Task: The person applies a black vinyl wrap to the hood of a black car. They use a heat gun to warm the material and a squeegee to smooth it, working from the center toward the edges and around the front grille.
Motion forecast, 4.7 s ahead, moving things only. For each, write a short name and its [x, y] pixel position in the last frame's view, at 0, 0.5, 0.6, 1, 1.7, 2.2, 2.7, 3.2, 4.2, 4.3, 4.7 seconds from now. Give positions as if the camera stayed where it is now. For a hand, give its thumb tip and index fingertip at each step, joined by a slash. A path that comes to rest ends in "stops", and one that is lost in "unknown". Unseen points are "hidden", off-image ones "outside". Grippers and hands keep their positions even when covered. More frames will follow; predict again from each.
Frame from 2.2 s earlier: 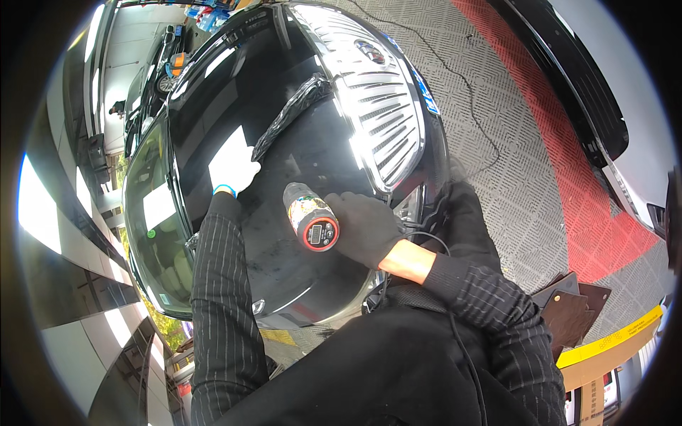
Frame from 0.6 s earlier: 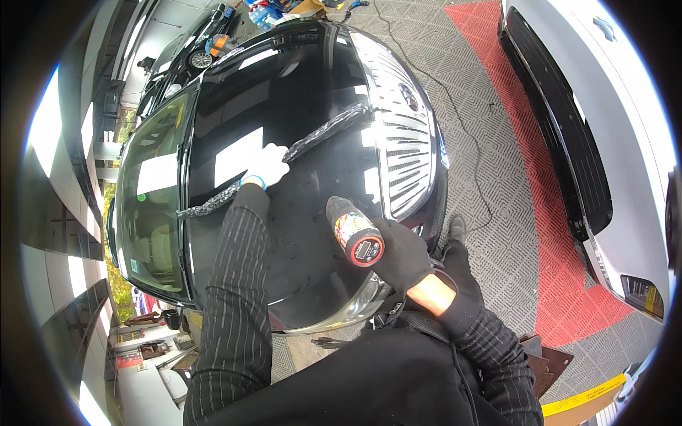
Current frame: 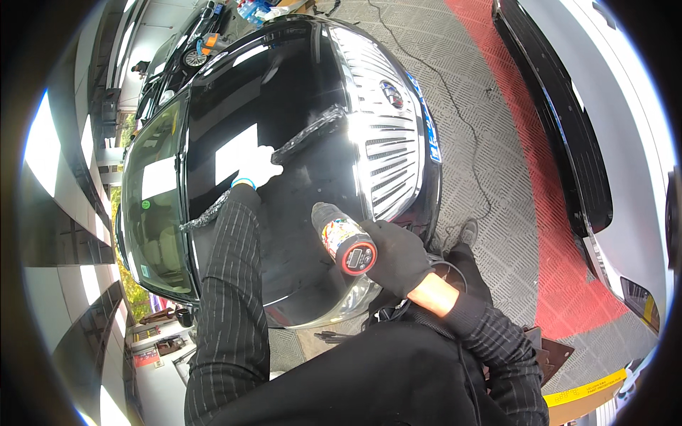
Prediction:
heat gun with colorful stickers: [344, 240] [336, 231] [330, 229] [314, 238] [320, 238] [322, 243] [323, 247] [330, 245] [333, 226] [333, 227] [331, 232]
crumpled black vinyl film: [278, 155] [292, 148] [292, 146] [292, 150] [290, 150] [289, 154] [293, 159] [294, 158] [305, 138] stops
left hand: [276, 170]/[272, 158] [286, 158]/[286, 149] [286, 155]/[289, 147] [286, 156]/[290, 152] [283, 159]/[286, 152] [284, 167]/[286, 154] [288, 166]/[288, 165] [297, 166]/[293, 152] [302, 147]/[301, 142] [302, 148]/[302, 143] [300, 156]/[302, 148]
right hand: [358, 254]/[362, 231] [351, 240]/[359, 230] [343, 238]/[352, 228] [325, 248]/[338, 234] [334, 249]/[345, 238] [335, 252]/[346, 241] [335, 257]/[347, 244] [347, 253]/[355, 244] [346, 235]/[357, 226] [346, 235]/[356, 226] [341, 239]/[356, 231]

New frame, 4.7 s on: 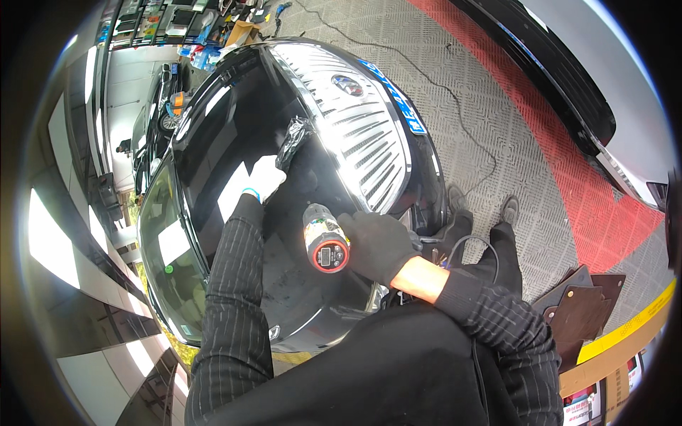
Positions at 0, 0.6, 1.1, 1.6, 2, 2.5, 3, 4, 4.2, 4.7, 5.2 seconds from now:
heat gun with colorful stickers: [325, 239] [331, 240] [341, 245] [350, 240] [357, 233] [342, 213] [336, 216] [343, 201] [346, 202] [351, 200] [353, 196]
crumpled black vinyl film: [282, 163] [280, 168] [281, 172] [283, 165] [287, 159] [289, 150] [289, 148] [289, 160] [288, 166] [294, 179] [294, 166]
left hand: [282, 177]/[282, 169] [282, 179]/[281, 173] [283, 182]/[282, 176] [292, 177]/[284, 169] [297, 169]/[285, 161] [292, 156]/[283, 139] [294, 158]/[291, 152] [295, 165]/[290, 161] [292, 174]/[288, 170] [296, 180]/[293, 174] [299, 169]/[295, 157]
right hand: [338, 242]/[350, 230] [347, 242]/[356, 230] [362, 249]/[365, 235] [374, 245]/[374, 229] [378, 240]/[378, 222] [362, 219]/[364, 204] [355, 219]/[359, 207] [368, 204]/[359, 187] [366, 208]/[360, 188] [373, 203]/[356, 176] [374, 195]/[362, 177]

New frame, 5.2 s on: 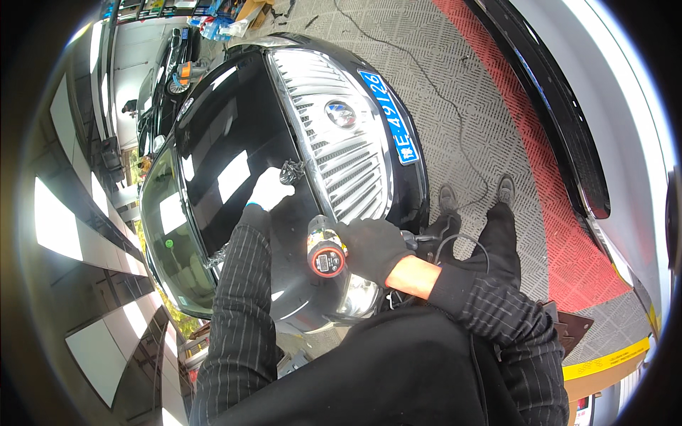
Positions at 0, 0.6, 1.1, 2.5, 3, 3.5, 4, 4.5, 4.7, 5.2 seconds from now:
heat gun with colorful stickers: [325, 247] [323, 250] [324, 247] [327, 241] [351, 244] [337, 249] [361, 273] [401, 247] [406, 234] [408, 199]
crumpled black vinyl film: [288, 176] [290, 168] hidden [278, 196] [257, 229] [257, 229] [260, 230] [258, 209] [256, 206] [251, 212]
left hand: [290, 190]/[288, 176] [297, 181]/[289, 158] [296, 167]/[295, 164] [294, 174]/[295, 164] [321, 238]/[313, 228] [360, 260]/[357, 243] [388, 276]/[376, 265] [426, 255]/[406, 251] [426, 240]/[406, 236] [428, 200]/[407, 206]
right hand: [342, 248]/[335, 231] [347, 253]/[335, 235] [351, 250]/[339, 234] [349, 245]/[346, 230] [369, 241]/[367, 232] [374, 259]/[351, 239] [320, 184]/[300, 172] [324, 158]/[323, 149] [319, 150]/[318, 143] [309, 162]/[309, 165]

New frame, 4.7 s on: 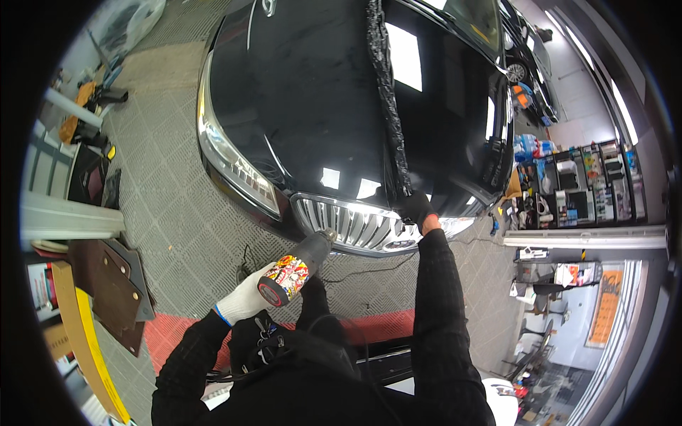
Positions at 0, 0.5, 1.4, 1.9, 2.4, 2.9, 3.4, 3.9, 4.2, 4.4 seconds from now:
heat gun with colorful stickers: [292, 272] [321, 284] [329, 284] [329, 282] [329, 286] [314, 259] [310, 256] [325, 248] stops
crumpled black vinyl film: [389, 106] [394, 109] [386, 102] [386, 98] [390, 100] [388, 94] [383, 87] [388, 90] stops
left hand: [287, 296]/[287, 265] [317, 305]/[313, 277] [331, 307]/[324, 280] [327, 302]/[324, 280] [328, 310]/[320, 281] [320, 293]/[319, 272] [321, 288]/[320, 267] [337, 281]/[335, 263] stops
right hand: [387, 202]/[391, 200] [390, 201]/[385, 192] [388, 194]/[382, 188] [380, 183]/[389, 190] [389, 190]/[386, 179] [385, 184]/[387, 177] [388, 178]/[388, 173] stops

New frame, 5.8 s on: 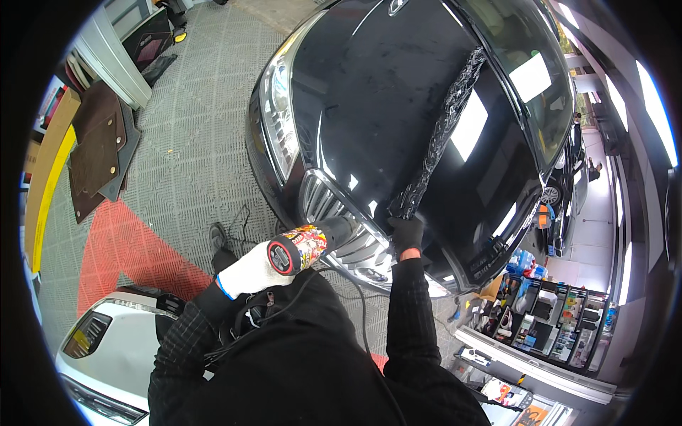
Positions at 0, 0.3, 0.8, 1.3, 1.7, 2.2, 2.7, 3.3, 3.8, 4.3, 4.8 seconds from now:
heat gun with colorful stickers: [306, 245] [302, 248] [304, 253] [298, 250] [301, 255] [299, 255] [296, 280] [300, 282] [303, 289] [304, 288] [313, 289]
crumpled black vinyl film: [440, 138] [440, 142] [443, 143] [440, 145] [438, 144] [438, 143] [439, 143] [435, 147] [433, 151] [437, 149] [434, 157]
left hand: [292, 277]/[300, 258] [291, 283]/[297, 259] [291, 288]/[297, 263] [286, 284]/[292, 264] [286, 287]/[292, 265] [290, 293]/[287, 269] [281, 315]/[284, 281] [294, 318]/[290, 292] [296, 325]/[291, 296] [295, 324]/[292, 291] [306, 319]/[300, 278]
right hand: [386, 218]/[391, 214] [390, 219]/[392, 211] [391, 221]/[391, 211] [391, 232]/[390, 220] [387, 222]/[389, 222] [391, 235]/[387, 228] [390, 217]/[394, 214] [396, 221]/[394, 211] [393, 225]/[391, 212] [396, 232]/[397, 221] [391, 227]/[403, 220]

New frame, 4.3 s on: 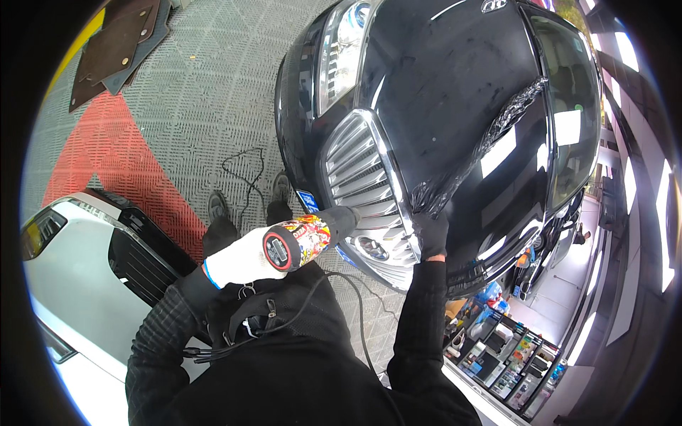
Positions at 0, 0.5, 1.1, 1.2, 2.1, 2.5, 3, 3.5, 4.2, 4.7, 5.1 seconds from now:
heat gun with colorful stickers: [307, 239] [316, 243] [331, 249] [329, 248] [330, 248] [330, 247] [324, 238] [317, 238] [318, 239] [311, 233] [293, 218]
left hand: [285, 279]/[290, 238] [298, 276]/[304, 226] [315, 279]/[322, 235] [313, 279]/[318, 234] [316, 278]/[323, 236] [315, 276]/[324, 237] [309, 270]/[318, 228] [302, 267]/[312, 228] [302, 269]/[313, 226] [296, 261]/[306, 226] [271, 202]/[287, 203]
right hand: [414, 212]/[418, 202] [414, 204]/[425, 202] [421, 225]/[429, 214] [415, 226]/[424, 214] [412, 221]/[423, 210] [412, 227]/[420, 218] [400, 228]/[407, 221] [405, 211]/[423, 212] [401, 210]/[415, 211] [408, 222]/[410, 216] [387, 201]/[397, 197]

